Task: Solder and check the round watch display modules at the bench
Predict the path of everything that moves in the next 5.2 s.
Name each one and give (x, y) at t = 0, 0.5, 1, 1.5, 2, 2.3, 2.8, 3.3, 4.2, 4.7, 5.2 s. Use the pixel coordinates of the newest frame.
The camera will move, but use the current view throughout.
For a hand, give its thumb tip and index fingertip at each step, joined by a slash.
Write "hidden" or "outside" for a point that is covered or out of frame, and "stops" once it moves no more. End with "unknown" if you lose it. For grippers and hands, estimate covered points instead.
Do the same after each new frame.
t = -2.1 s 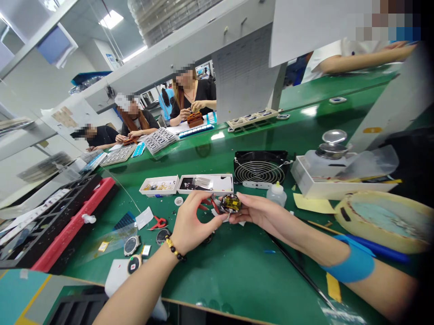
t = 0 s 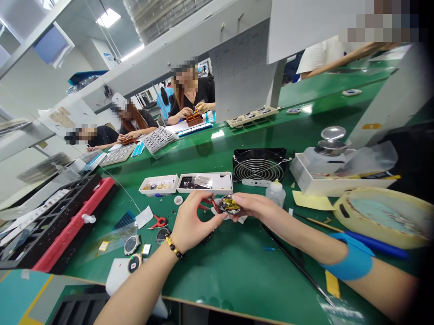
round watch module with orange-backed display: (228, 205) (229, 205) (228, 202) (229, 204) (228, 204) (229, 203) (229, 202) (226, 203) (206, 204) (208, 212) (208, 214)
left hand: (334, 213)/(327, 195) (335, 214)/(328, 196) (336, 214)/(328, 197) (338, 217)/(328, 199) (338, 217)/(328, 201) (338, 217)/(329, 201) (337, 217)/(328, 200) (334, 214)/(326, 196) (315, 191)/(307, 184) stops
right hand: (341, 194)/(331, 204) (337, 205)/(331, 206) (337, 204)/(328, 198) (336, 205)/(328, 202) (337, 205)/(328, 201) (337, 205)/(328, 200) (337, 205)/(330, 203) (335, 205)/(331, 208) (333, 233)/(320, 230) (331, 233)/(321, 218) (341, 209)/(335, 208)

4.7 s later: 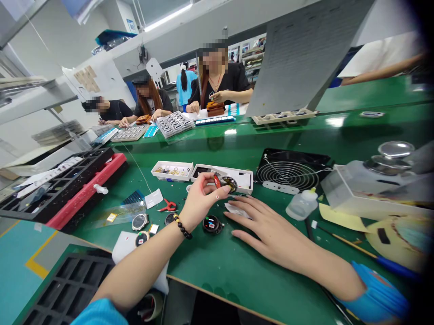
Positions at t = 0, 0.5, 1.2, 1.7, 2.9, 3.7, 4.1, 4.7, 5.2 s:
round watch module with orange-backed display: (226, 184) (226, 187) (226, 188) (225, 189) (218, 194) (220, 210) (226, 214) (226, 209) (244, 208)
right hand: (345, 228)/(335, 212) (359, 208)/(351, 204) (350, 216)/(341, 209) (347, 216)/(338, 207) (346, 217)/(337, 204) (343, 213)/(324, 203) (345, 215)/(326, 206) (351, 226)/(344, 207) (306, 311)/(297, 303)

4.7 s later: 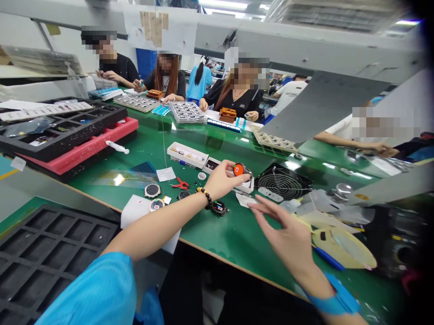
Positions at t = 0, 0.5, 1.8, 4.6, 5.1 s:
round watch module with orange-backed display: (241, 171) (259, 176) (271, 135) (278, 197) (280, 187)
left hand: (363, 175)/(350, 165) (364, 182)/(352, 172) (362, 183)/(355, 172) (362, 255)/(363, 232) (358, 253)/(369, 235)
right hand: (370, 209)/(367, 195) (305, 268)/(297, 262) (302, 302)/(306, 279) unknown

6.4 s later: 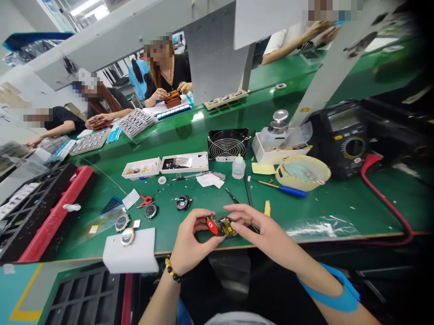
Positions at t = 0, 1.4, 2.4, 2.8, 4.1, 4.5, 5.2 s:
round watch module with orange-backed display: (222, 227) (230, 222) (234, 221) (235, 221) (232, 223) (228, 225) (214, 235)
right hand: (340, 220)/(333, 208) (344, 221)/(334, 215) (342, 218)/(334, 213) (344, 219)/(334, 216) (344, 219)/(333, 215) (338, 224)/(331, 216) (339, 229)/(336, 219)

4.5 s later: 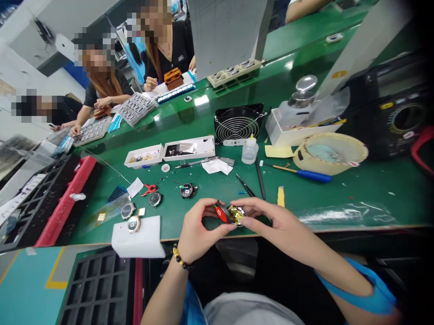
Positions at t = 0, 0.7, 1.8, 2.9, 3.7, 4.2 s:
round watch module with orange-backed display: (231, 214) (218, 224) (228, 220) (234, 220) (231, 215) (239, 214)
black tweezers: (246, 187) hidden (264, 201) (273, 234) (278, 243) (297, 240)
left hand: (345, 225)/(331, 203) (332, 223)/(327, 199) (364, 222)/(346, 195) (354, 225)/(355, 192) (359, 231)/(363, 221) (358, 229)/(363, 221)
right hand: (347, 212)/(339, 203) (348, 217)/(345, 207) (383, 189)/(384, 188) (373, 219)/(364, 207) (378, 225)/(369, 212) (379, 225)/(371, 217)

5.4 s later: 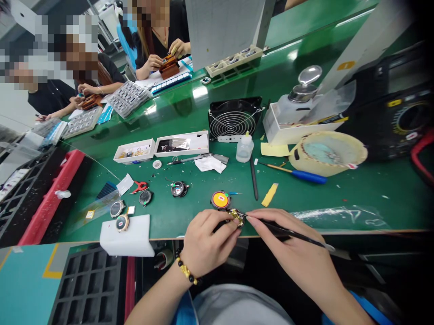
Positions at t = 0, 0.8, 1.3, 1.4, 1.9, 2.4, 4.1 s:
round watch module with orange-backed display: (231, 212) (230, 211) (231, 210) (232, 210) (240, 210) (247, 214) (201, 281)
black tweezers: (288, 232) (286, 231) (286, 235) (288, 237) (310, 242) (312, 212) (288, 255)
thin solder wire: (104, 167) (104, 167) (104, 167) (104, 167) (104, 167) (104, 167) (109, 253)
left hand: (347, 230)/(352, 222) (348, 229)/(352, 222) (348, 230)/(352, 223) (348, 230)/(352, 223) (350, 231)/(353, 223) (349, 232)/(353, 224) (240, 196)/(247, 194)
right hand: (363, 215)/(359, 216) (362, 217)/(358, 218) (363, 222)/(358, 222) (364, 224)/(359, 224) (371, 224)/(366, 224) (391, 200)/(384, 186) (340, 236)/(331, 222)

